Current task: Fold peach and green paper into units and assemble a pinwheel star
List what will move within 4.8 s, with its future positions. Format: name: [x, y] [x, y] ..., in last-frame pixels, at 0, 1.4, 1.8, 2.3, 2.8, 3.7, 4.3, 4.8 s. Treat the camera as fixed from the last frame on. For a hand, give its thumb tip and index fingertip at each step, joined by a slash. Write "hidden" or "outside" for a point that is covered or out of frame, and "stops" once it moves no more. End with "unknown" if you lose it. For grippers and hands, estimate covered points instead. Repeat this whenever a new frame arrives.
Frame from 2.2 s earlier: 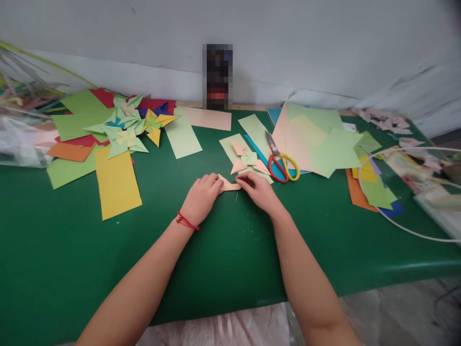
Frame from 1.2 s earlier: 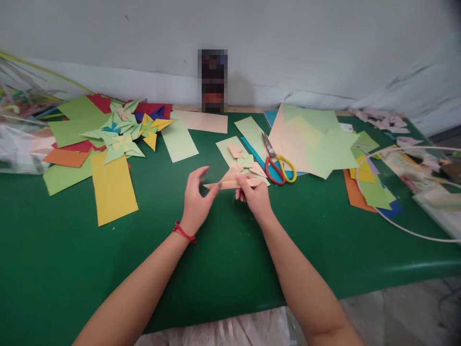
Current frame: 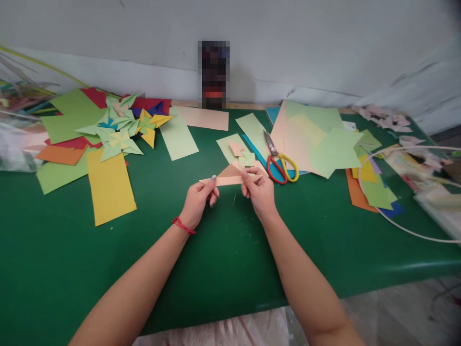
folded peach paper unit: [228, 177] [220, 181] [221, 183] [220, 181] [220, 178] [222, 178] [222, 177] [218, 177]
left hand: [215, 177]/[218, 196] [223, 185]/[220, 186] [225, 187]/[225, 187] [226, 187]/[227, 187] [225, 182]/[227, 185] [225, 181]/[227, 185] [227, 184]/[228, 185] [224, 182]/[221, 188]
right hand: [243, 172]/[242, 174] [235, 188]/[227, 186] [232, 194]/[226, 193] [229, 190]/[229, 192] [230, 182]/[230, 183] [232, 180]/[232, 181] [232, 181]/[232, 182] [228, 182]/[230, 182]

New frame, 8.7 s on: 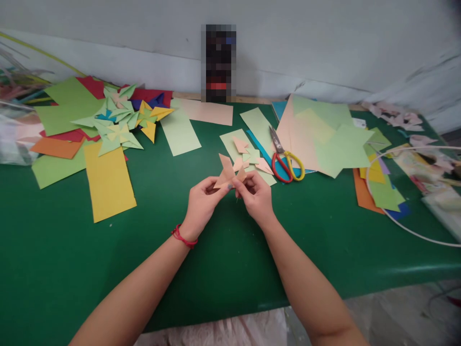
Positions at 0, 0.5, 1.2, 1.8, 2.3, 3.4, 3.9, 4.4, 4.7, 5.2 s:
folded peach paper unit: [228, 174] [229, 174] [228, 193] [225, 189] [228, 188] [233, 183] [233, 179] stops
left hand: [233, 185]/[230, 184] [232, 186]/[229, 189] [224, 184]/[225, 178] [221, 181]/[218, 184] [229, 189]/[229, 187] [232, 187]/[232, 184] [231, 184]/[231, 183] [228, 181]/[230, 184] stops
right hand: [236, 181]/[239, 184] [236, 183]/[242, 187] [234, 193]/[228, 186] [232, 195]/[222, 196] [234, 192]/[231, 193] [233, 183]/[235, 184] [239, 177]/[241, 182] [235, 179]/[237, 178] stops

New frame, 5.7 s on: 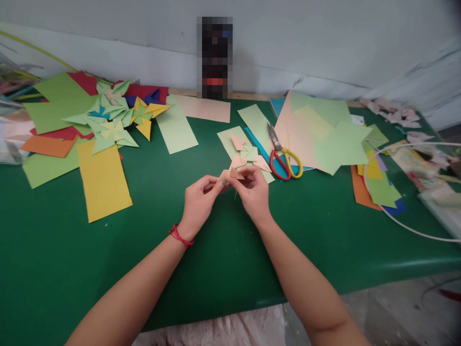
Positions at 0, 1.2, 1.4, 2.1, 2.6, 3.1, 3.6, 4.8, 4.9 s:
folded peach paper unit: [230, 177] [234, 173] [235, 173] [230, 177] [232, 178] [233, 177] [235, 187] [292, 154] [291, 155]
green and peach pinwheel star: [249, 154] [249, 154] [249, 154] [249, 154] [249, 154] [249, 154] [249, 154] [260, 149] [258, 149]
left hand: [226, 182]/[227, 184] [227, 186]/[224, 176] [225, 184]/[222, 182] [230, 186]/[227, 182] [227, 182]/[229, 191] [227, 183]/[231, 191] [232, 189]/[229, 200] [251, 153]/[245, 154] [248, 153]/[242, 154]
right hand: [231, 179]/[238, 172] [238, 173]/[241, 181] [239, 173]/[243, 181] [234, 175]/[236, 181] [233, 177]/[235, 183] [234, 178]/[237, 184] [232, 185]/[240, 191] [287, 154]/[288, 151] [286, 154]/[284, 154]

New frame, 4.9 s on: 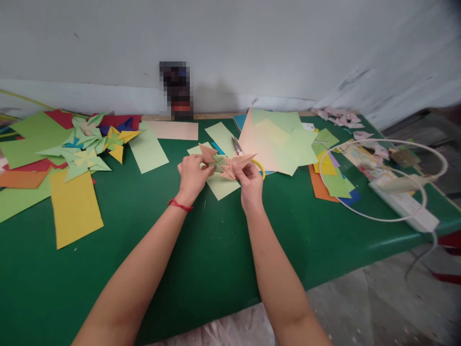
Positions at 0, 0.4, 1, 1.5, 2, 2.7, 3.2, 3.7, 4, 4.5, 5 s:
folded peach paper unit: [241, 164] [227, 170] [198, 187] [198, 188] [197, 192] [204, 186] [199, 189] [199, 187] [199, 189] [199, 193] [200, 196]
green and peach pinwheel star: [219, 162] [185, 182] [180, 203] [178, 204] [177, 204] [184, 192] [176, 189] [176, 189] [178, 189] [179, 190] [180, 192]
left hand: [213, 166]/[208, 167] [186, 187]/[186, 183] [179, 198]/[181, 205] [177, 198]/[182, 203] [175, 199]/[177, 204] [155, 187]/[154, 175] [177, 191]/[181, 190] [176, 191]/[179, 190] [177, 192]/[180, 191] stops
right hand: [235, 164]/[237, 164] [223, 171]/[227, 166] [200, 186]/[203, 186] [198, 190]/[201, 187] [197, 196]/[198, 195] [199, 190]/[205, 186] [198, 189]/[202, 188] [200, 189]/[201, 188] [200, 190]/[200, 190] [200, 189]/[199, 192] [197, 191]/[198, 195]

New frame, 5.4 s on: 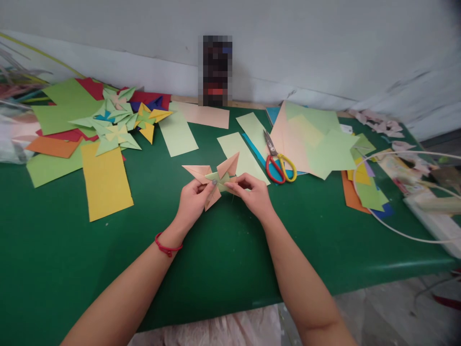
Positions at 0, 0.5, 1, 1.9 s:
folded peach paper unit: [233, 187] [233, 187] [232, 179] [224, 191]
left hand: [215, 182]/[215, 181] [215, 183]/[215, 182] [192, 172]/[219, 175] [214, 185]/[213, 179]
right hand: [229, 185]/[232, 187] [228, 188]/[232, 190] [239, 183]/[232, 181] [226, 193]/[226, 194]

